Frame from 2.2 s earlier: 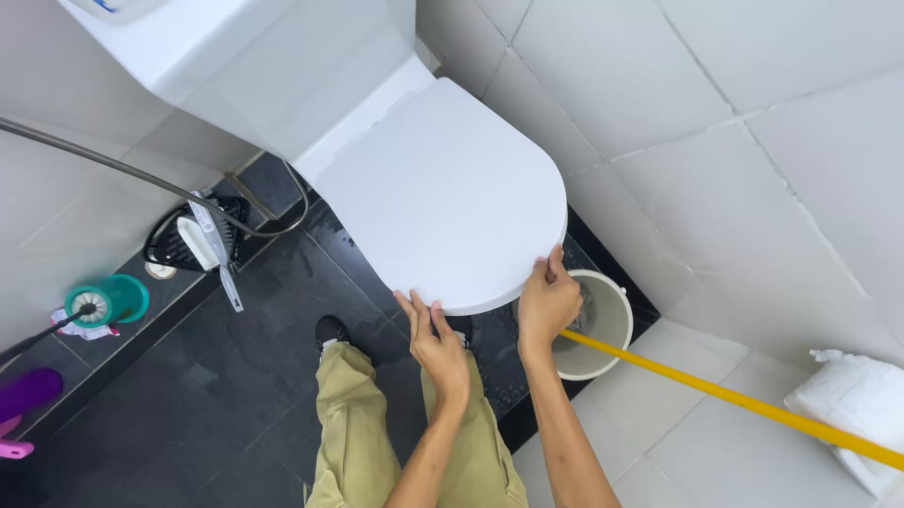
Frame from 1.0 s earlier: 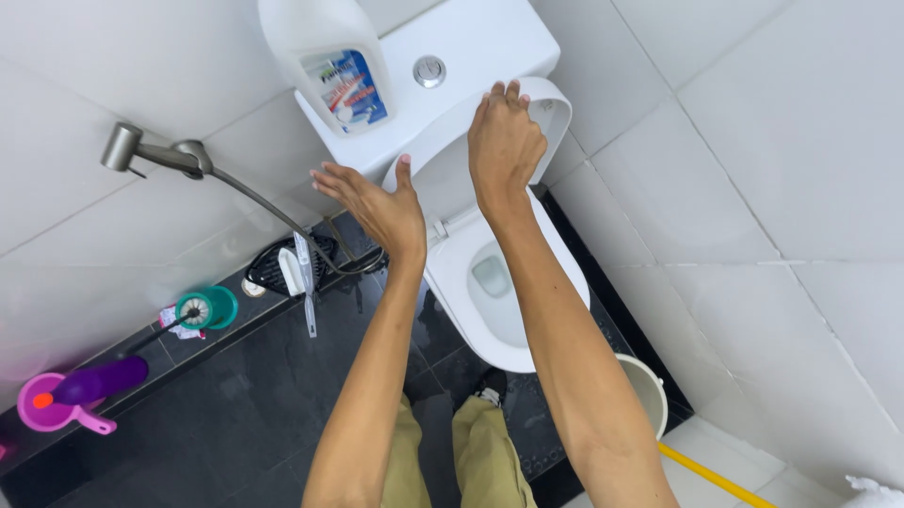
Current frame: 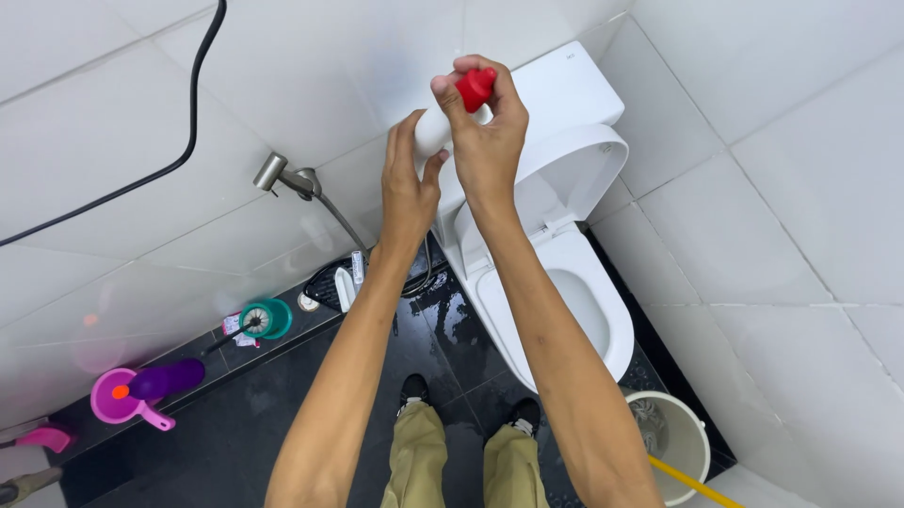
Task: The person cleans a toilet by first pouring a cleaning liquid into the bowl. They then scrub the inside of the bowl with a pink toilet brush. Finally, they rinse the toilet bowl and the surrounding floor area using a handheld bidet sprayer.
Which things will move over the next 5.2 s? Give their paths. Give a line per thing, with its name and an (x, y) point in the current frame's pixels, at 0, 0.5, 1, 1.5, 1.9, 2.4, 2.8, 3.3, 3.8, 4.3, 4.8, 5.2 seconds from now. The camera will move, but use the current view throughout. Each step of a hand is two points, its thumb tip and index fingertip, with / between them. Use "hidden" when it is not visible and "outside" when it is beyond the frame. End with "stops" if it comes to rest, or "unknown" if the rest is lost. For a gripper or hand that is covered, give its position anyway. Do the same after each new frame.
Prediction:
white toilet cleaner bottle: (435, 130) (433, 219) (503, 258) (544, 274) (561, 282) (568, 287) (569, 296) (573, 298) (573, 325) (581, 358) (573, 365) (582, 369)
red bottle cap: (475, 87) (455, 197) (537, 234) (593, 261) (613, 263) (623, 270) (623, 274) (659, 279) hidden hidden hidden hidden
left hand: (443, 152)/(421, 111) (443, 242)/(428, 206) (518, 287)/(506, 249) (553, 300)/(554, 258) (576, 307)/(576, 268) (581, 310)/(582, 272) (580, 316)/(583, 276) (581, 323)/(586, 286) (600, 337)/(583, 306) (580, 341)/(576, 341) (583, 345)/(584, 358) (589, 350)/(586, 368)
right hand: (436, 81)/(453, 66) (425, 215)/(422, 195) (527, 255)/(558, 229) (593, 285)/(604, 252) (651, 278)/(651, 246) (657, 281)/(676, 256) (668, 284)/(674, 261) (682, 288)/(701, 267) (622, 358)/(617, 351) (583, 371)/(602, 369) (595, 355)/(589, 358) (607, 353)/(600, 363)

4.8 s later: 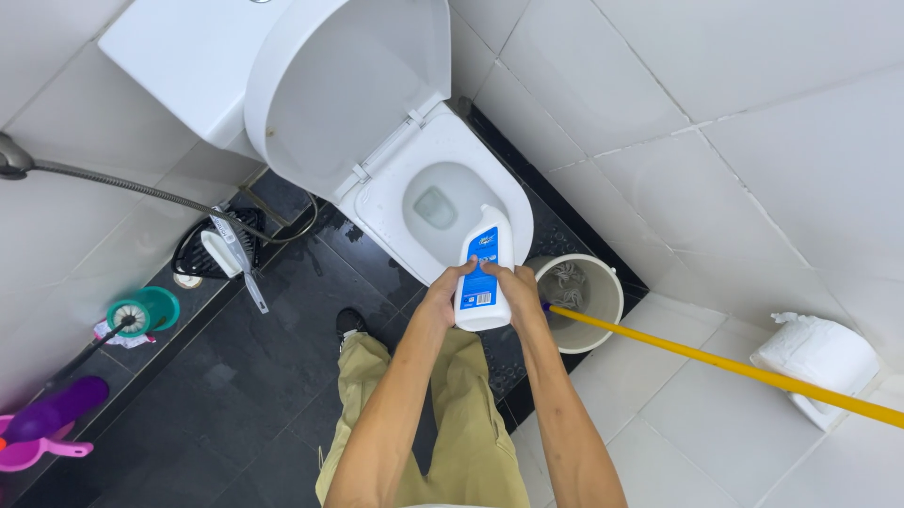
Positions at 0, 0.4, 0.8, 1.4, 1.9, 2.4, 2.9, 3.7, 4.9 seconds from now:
white toilet cleaner bottle: (483, 275) (497, 272) (506, 272) (477, 312) (452, 265) (411, 248) (347, 250) (283, 305) outside
red bottle cap: hidden hidden hidden hidden hidden (422, 173) (342, 211) (252, 205) (31, 474)
left hand: (477, 257)/(485, 267) (491, 256)/(494, 274) (501, 259)/(505, 273) (469, 299)/(477, 306) (442, 254)/(453, 263) (418, 273)/(396, 243) (355, 281)/(330, 251) (282, 263)/(245, 215) (32, 486)/(67, 454)
right hand: (485, 266)/(485, 269) (499, 259)/(499, 270) (510, 258)/(511, 267) (475, 298)/(483, 301) (449, 257)/(457, 260) (418, 175)/(417, 158) (349, 212)/(335, 201) (264, 219)/(261, 182) (46, 462)/(45, 440)

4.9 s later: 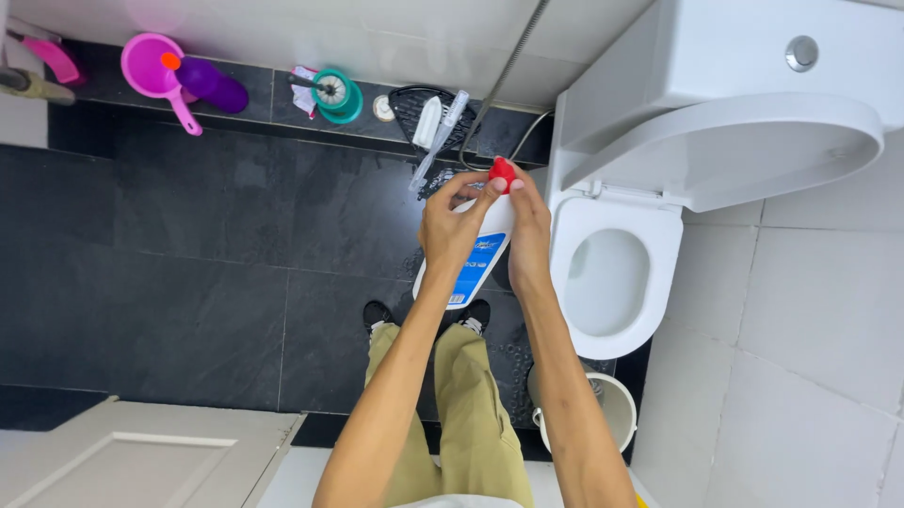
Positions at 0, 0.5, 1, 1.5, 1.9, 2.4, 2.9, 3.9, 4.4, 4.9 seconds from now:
white toilet cleaner bottle: (476, 254) (317, 250) (253, 172) (253, 135) (251, 103) (256, 88) (257, 95) (273, 86) (276, 85) (261, 98)
red bottle cap: (501, 175) (314, 165) (243, 162) (253, 141) (250, 109) (254, 91) (256, 94) (275, 93) (279, 86) (270, 85)
purple bottle with orange cap: (210, 85) (210, 85) (210, 85) (210, 85) (210, 85) (210, 85) (244, 89) (249, 84) (249, 79) (230, 94)
left hand: (506, 185)/(492, 181) (308, 194)/(317, 182) (257, 184)/(232, 164) (266, 157)/(247, 135) (262, 123)/(242, 100) (251, 110)/(233, 87) (215, 81)/(179, 68) (237, 82)/(218, 68) (258, 85)/(236, 63) (268, 108)/(243, 80)
right hand: (521, 182)/(503, 161) (329, 175)/(328, 155) (245, 179)/(283, 143) (255, 149)/(262, 111) (253, 117)/(263, 82) (255, 99)/(273, 70) (263, 119)/(282, 99) (271, 102)/(294, 74) (278, 100)/(296, 69) (288, 118)/(301, 89)

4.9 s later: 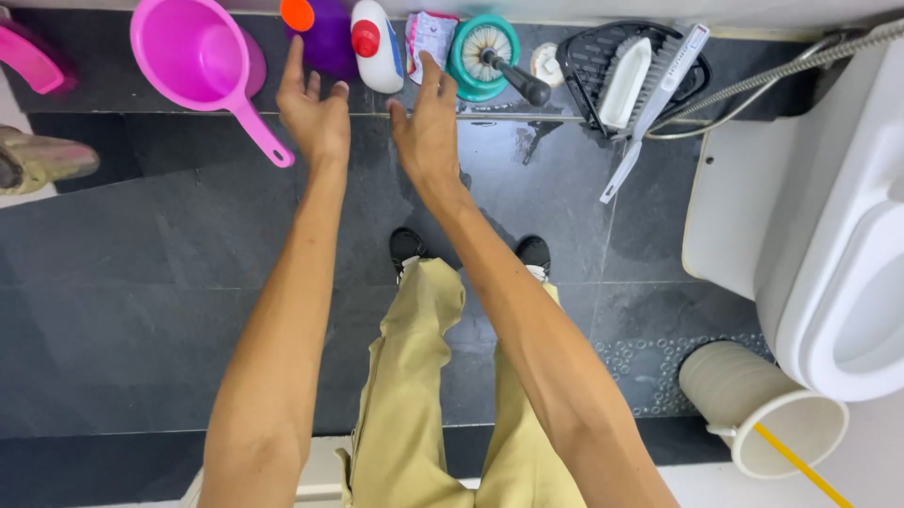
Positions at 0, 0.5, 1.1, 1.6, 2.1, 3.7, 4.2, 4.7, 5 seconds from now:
pink toilet brush with metal shaft: (28, 59) (28, 59) hidden hidden hidden (149, 281) (221, 273) (395, 412) (526, 455)
left hand: (341, 82)/(297, 31) (392, 155)/(383, 138) (404, 235)/(402, 219) (329, 324)/(289, 306) (249, 458)/(203, 466) (60, 212)/(31, 176) (223, 293)/(217, 267) (398, 394)/(389, 388) (512, 434)/(513, 428)
right hand: (393, 103)/(426, 45) (429, 162)/(432, 163) (415, 234)/(416, 230) (354, 327)/(359, 292) (237, 459)/(248, 441) unknown

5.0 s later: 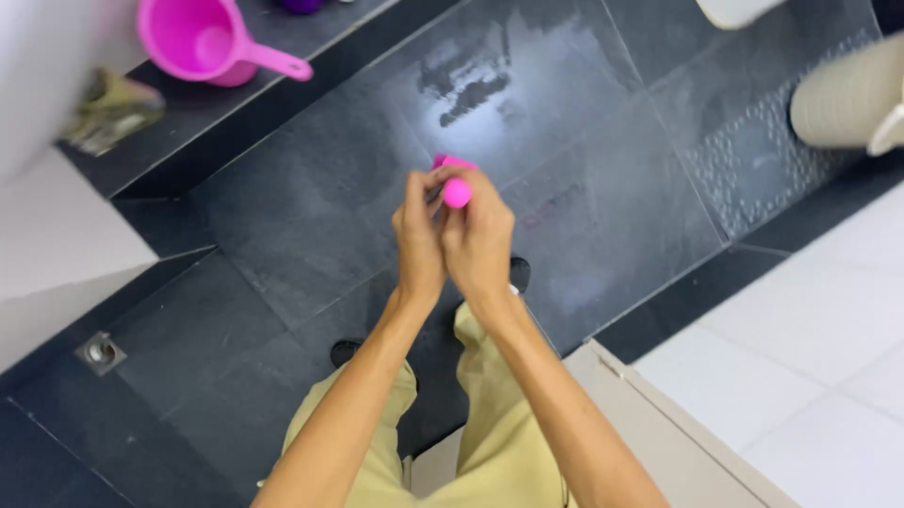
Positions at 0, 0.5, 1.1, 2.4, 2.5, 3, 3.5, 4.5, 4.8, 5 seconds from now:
pink toilet brush with metal shaft: (453, 181) (651, 114) outside outside outside (878, 29) (891, 6) (878, 16) outside outside
left hand: (449, 195)/(444, 185) (613, 112)/(620, 124) (750, 12)/(759, 15) (885, 22)/(897, 44) outside (858, 67)/(851, 85) (880, 40)/(865, 69) (870, 49)/(868, 73) outside/(864, 26) (866, 15)/(855, 44)
right hand: (458, 202)/(440, 175) (657, 144)/(668, 107) (834, 20)/(817, 10) outside/(896, 28) (903, 28)/(886, 35) (891, 54)/(879, 58) outside/(876, 48) (876, 45)/(864, 53) (861, 6)/(850, 11) (868, 16)/(853, 23)

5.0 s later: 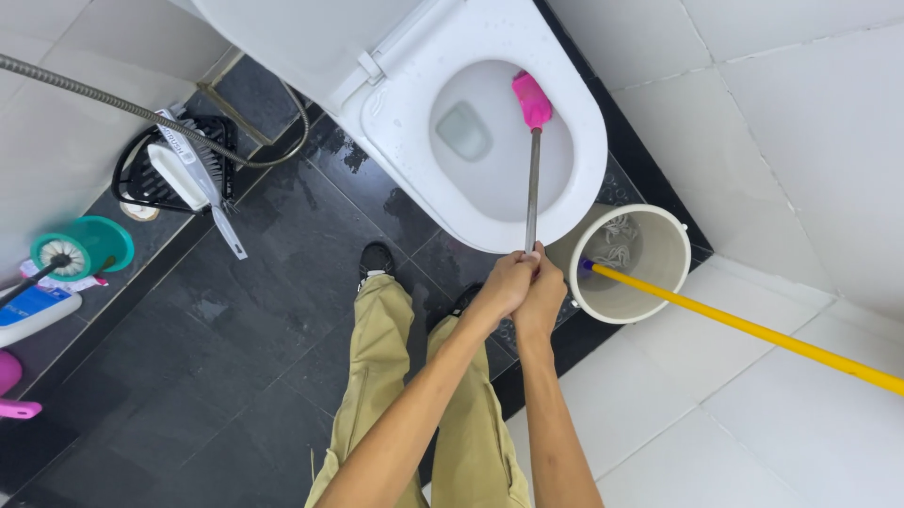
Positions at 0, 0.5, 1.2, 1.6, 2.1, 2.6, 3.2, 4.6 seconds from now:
pink toilet brush with metal shaft: (533, 198) (490, 190) (527, 246) (597, 224) (581, 225) (570, 247) (569, 223) (540, 186)
left hand: (531, 252)/(538, 269) (519, 232)/(504, 248) (577, 267)/(586, 284) (606, 270)/(648, 283) (575, 263)/(600, 276) (570, 265)/(599, 275) (576, 271)/(575, 277) (575, 248)/(541, 229)
right hand: (528, 259)/(531, 247) (510, 234)/(494, 250) (577, 286)/(565, 291) (597, 277)/(600, 286) (569, 280)/(576, 280) (582, 268)/(584, 271) (565, 278)/(561, 282) (552, 234)/(551, 217)

